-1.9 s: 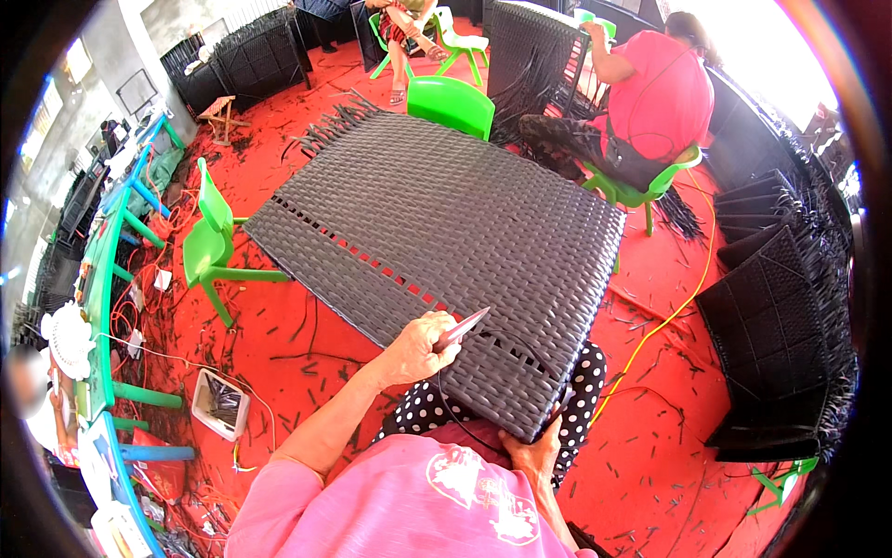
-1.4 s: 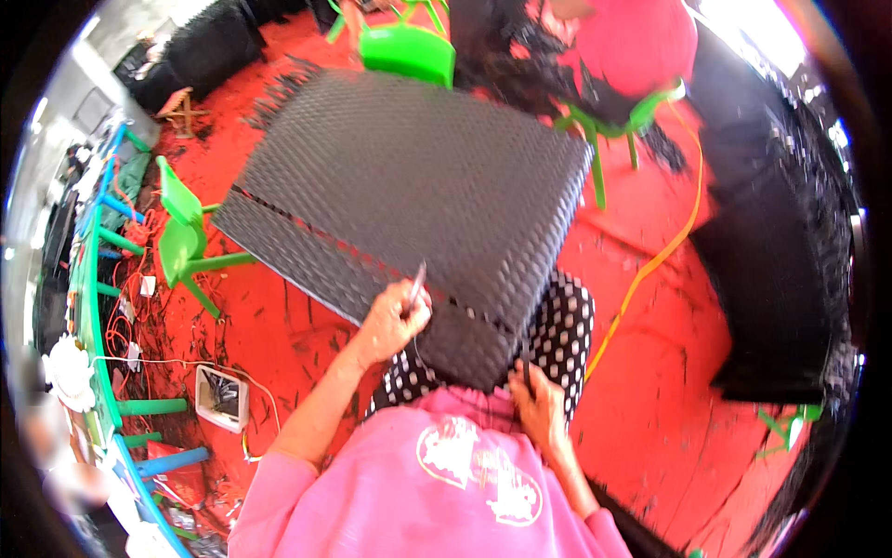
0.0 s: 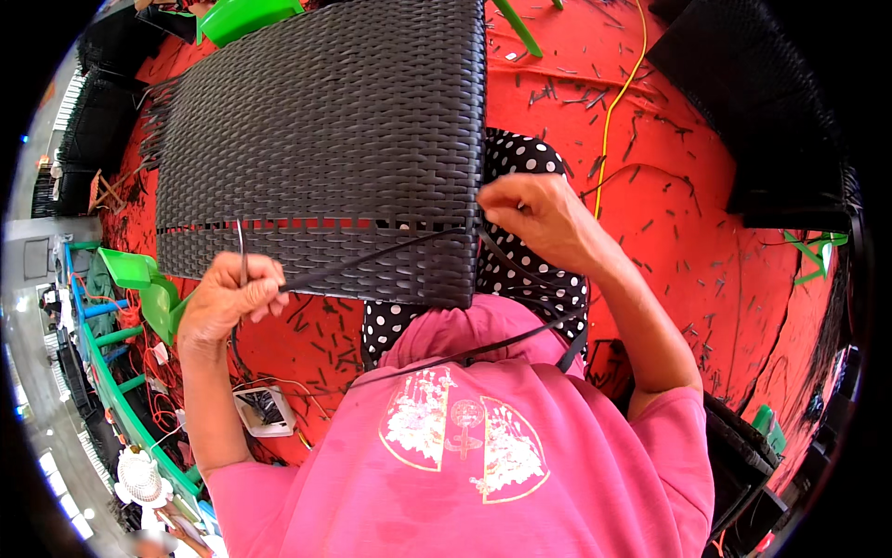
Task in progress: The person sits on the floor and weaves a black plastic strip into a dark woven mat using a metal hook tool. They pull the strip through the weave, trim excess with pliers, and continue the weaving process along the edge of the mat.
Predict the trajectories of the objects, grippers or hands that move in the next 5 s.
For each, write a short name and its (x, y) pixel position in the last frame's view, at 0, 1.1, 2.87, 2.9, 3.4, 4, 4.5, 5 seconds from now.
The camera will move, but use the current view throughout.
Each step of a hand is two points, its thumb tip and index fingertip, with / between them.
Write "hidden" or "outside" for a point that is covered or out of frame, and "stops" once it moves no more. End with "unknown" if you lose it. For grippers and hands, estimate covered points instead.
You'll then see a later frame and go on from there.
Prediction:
metal weaving tool: (243, 262) (256, 283) (366, 311) (366, 316) (346, 324) (258, 294) (220, 262) (184, 332)
long black plastic strip: (488, 240) (487, 228) (411, 373) (411, 373) (437, 302) (439, 345) (415, 331) (410, 353)
left hand: (280, 281)/(281, 296) (263, 276)/(268, 308) (385, 328)/(380, 307) (384, 328)/(378, 311) (369, 330)/(368, 334) (279, 294)/(281, 303) (224, 247)/(230, 267) (222, 348)/(231, 351)
right hand: (489, 214)/(484, 203) (679, 226)/(674, 223) (401, 317)/(399, 311) (413, 316)/(411, 310) (503, 280)/(499, 270) (509, 264)/(502, 234) (513, 267)/(508, 247) (488, 210)/(466, 214)

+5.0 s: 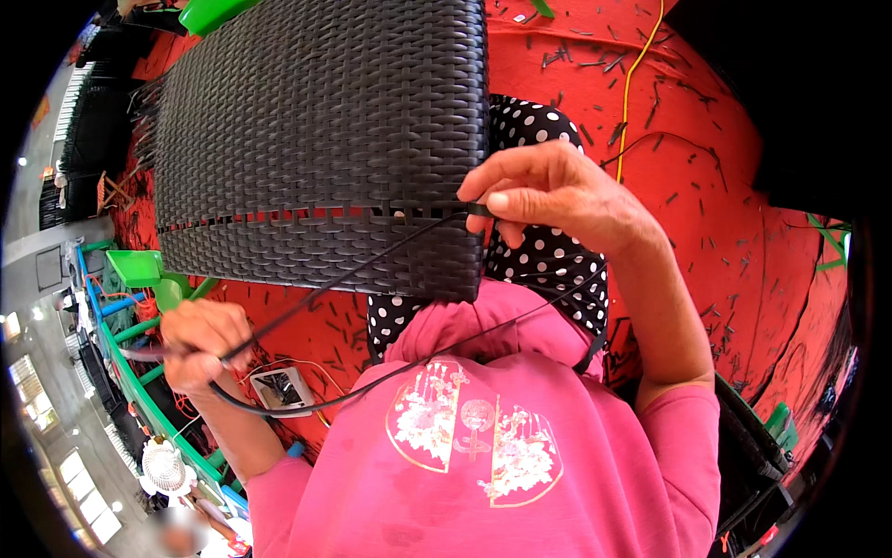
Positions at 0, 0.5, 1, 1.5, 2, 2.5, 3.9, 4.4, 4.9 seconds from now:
metal weaving tool: (174, 352) (311, 345) (314, 331) (321, 322) (322, 320) (234, 309) (410, 325) (410, 326) (395, 242)
long black plastic strip: (404, 367) (431, 337) (469, 317) (485, 319) (484, 316) (464, 329) (479, 321) (473, 309) (481, 321)
left hand: (212, 366)/(224, 363) (332, 355)/(332, 360) (338, 335)/(339, 341) (344, 327)/(346, 332) (342, 325)/(347, 328) (280, 300)/(294, 267) (425, 321)/(432, 313) (408, 330)/(429, 312) (389, 233)/(402, 210)
right hand: (492, 200)/(468, 201) (456, 154)/(436, 152) (787, 88)/(769, 49) (842, 217)/(844, 200) (744, 112)/(737, 103) (493, 235)/(554, 238) (531, 318)/(521, 305) (536, 320)/(521, 296) (560, 284)/(559, 267)

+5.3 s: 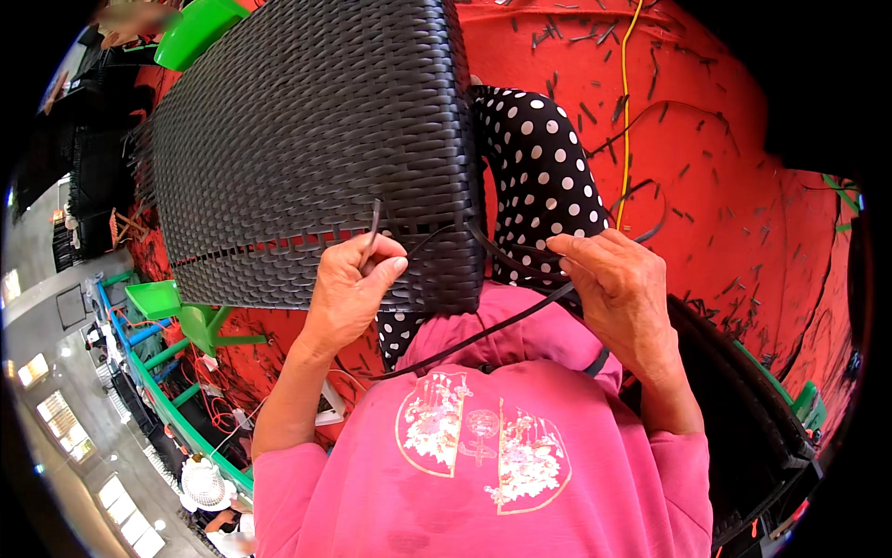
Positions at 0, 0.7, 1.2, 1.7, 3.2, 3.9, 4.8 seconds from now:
metal weaving tool: (369, 244) (400, 281) (416, 281) (425, 238) (379, 255) (386, 240) (406, 233)
long black plastic strip: (481, 335) (473, 346) (475, 349) (499, 335) (509, 323) (512, 333) (521, 325)
left hand: (401, 262)/(401, 252) (439, 290)/(439, 264) (439, 280)/(442, 265) (418, 247)/(421, 229) (369, 260)/(368, 241) (373, 250)/(375, 238) (398, 233)/(400, 232)
right hand: (569, 264)/(563, 251) (492, 232)/(500, 232) (468, 226)/(476, 227) (467, 222)/(469, 216) (517, 216)/(521, 217) (484, 249)/(487, 249) (505, 207)/(508, 207)

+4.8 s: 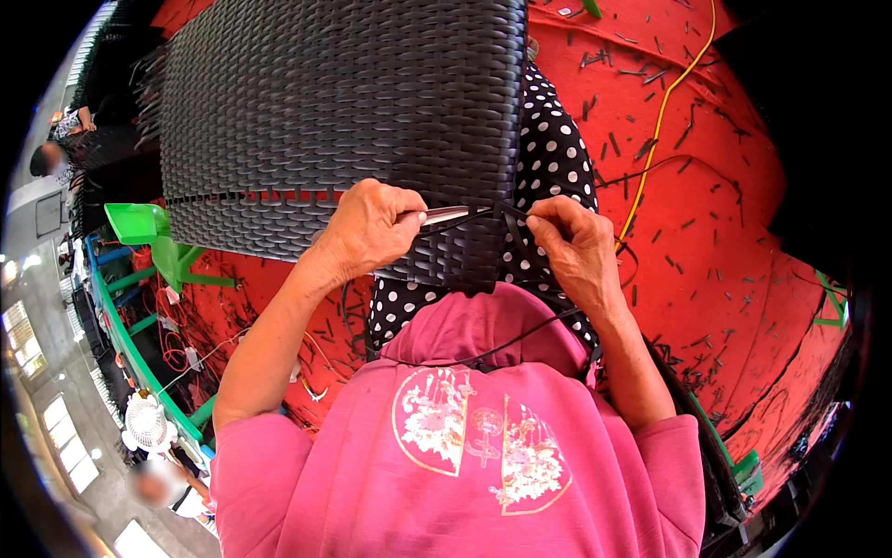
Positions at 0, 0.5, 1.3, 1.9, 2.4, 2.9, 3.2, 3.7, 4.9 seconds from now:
metal weaving tool: (425, 218) (423, 219) (421, 220) (413, 229) (411, 227) (410, 226) (410, 227) (409, 232) (410, 235)
long black plastic strip: (519, 338) (517, 338) (512, 336) (521, 331) (516, 337) (514, 316) (514, 321) (567, 220) (579, 255)
left hand: (418, 216)/(419, 215) (414, 217)/(414, 218) (404, 216)/(391, 223) (399, 226)/(393, 227) (399, 226)/(395, 227) (397, 229)/(397, 228) (397, 229)/(396, 228) (398, 236)/(397, 235) (394, 240)/(396, 235)
right hand: (533, 221)/(535, 221) (512, 215)/(521, 223) (507, 204)/(520, 211) (561, 251)/(567, 261) (514, 268)/(526, 255) (511, 195)/(519, 206) (464, 191)/(486, 196) (467, 271)/(465, 230) (500, 277)/(495, 246)

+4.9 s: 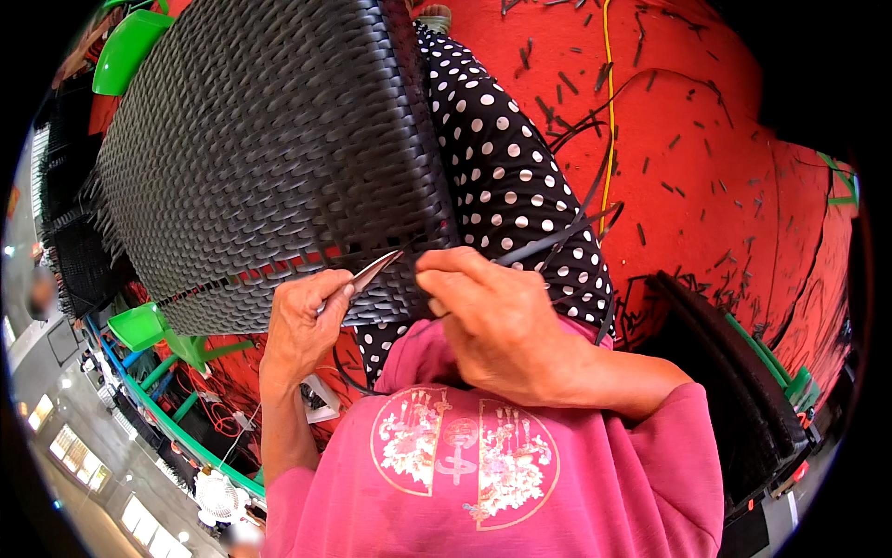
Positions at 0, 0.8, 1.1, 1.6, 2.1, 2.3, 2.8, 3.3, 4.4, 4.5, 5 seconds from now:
dark woven rattan panel: (272, 170) (272, 170) (272, 170) (272, 170) (272, 170) (272, 170) (272, 170) (272, 170) (272, 170) (272, 170) (255, 157)
metal weaving tool: (361, 279) (320, 292) (335, 217) (380, 228) (382, 241) (383, 238) (382, 236) (382, 240) (394, 251) stops
long black plastic strip: (544, 244) (503, 214) (507, 221) (498, 336) (492, 334) (490, 332) (498, 337) (498, 332) (485, 340) (485, 338) (489, 333)
left hand: (346, 291)/(347, 284) (303, 306)/(307, 300) (352, 254)/(346, 257) (398, 247)/(386, 261) (401, 251)/(391, 267) (402, 249)/(392, 263) (403, 247)/(393, 261) (403, 252)/(381, 270) (409, 258)/(395, 265) stops
right hand: (450, 309)/(430, 281) (377, 311)/(370, 271) (392, 326)/(373, 279) (459, 230)/(458, 215) (453, 222)/(453, 214) (447, 217)/(449, 209) (448, 199)/(452, 198) (409, 210)/(442, 152) (407, 201)/(427, 156) (405, 199)/(424, 157) (398, 183)/(413, 112)

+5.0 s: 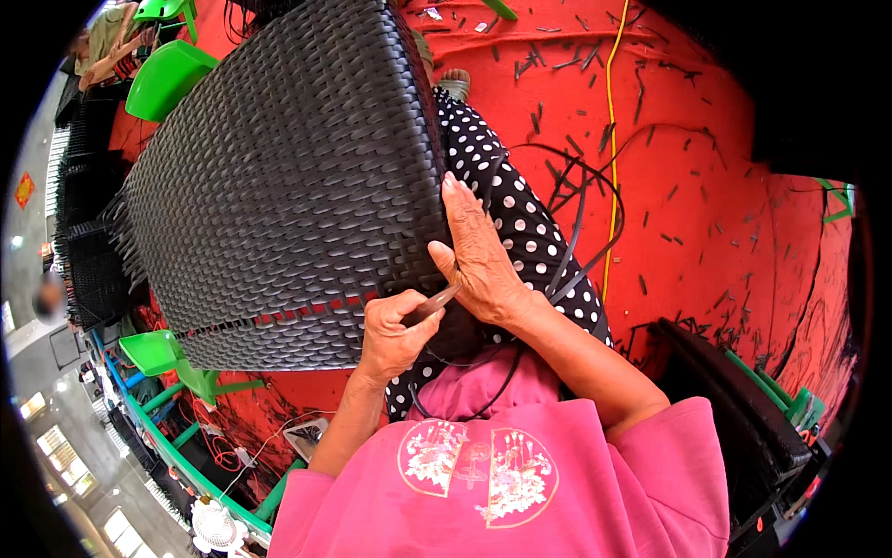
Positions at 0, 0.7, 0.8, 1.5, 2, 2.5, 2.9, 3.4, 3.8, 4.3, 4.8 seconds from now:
metal weaving tool: (428, 307) (442, 305) (445, 296) (423, 299) (392, 272) (393, 266) (393, 273) (424, 305) (420, 332) (350, 344) (387, 399)
long black plastic strip: (507, 379) (511, 386) (512, 387) (509, 384) (515, 387) (520, 381) (517, 384) (506, 354) (492, 389) (430, 306) (445, 469)
left hand: (438, 314)/(430, 317) (445, 309)/(440, 311) (448, 303)/(441, 308) (439, 304)/(427, 310) (413, 289)/(408, 298) (414, 282)/(407, 294) (418, 293)/(415, 300) (437, 336)/(435, 339) (436, 367)/(453, 353) (387, 368)/(384, 353) (405, 419)/(406, 413)
right hand: (432, 248)/(448, 184) (374, 71)/(395, 37) (381, 60)/(399, 34) (397, 192)/(428, 124) (509, 150)/(500, 156) (539, 266)/(525, 241) (534, 265)/(515, 260) (519, 279)/(519, 270) (494, 373)/(490, 354) (465, 255)/(455, 243) (451, 427)/(447, 365)

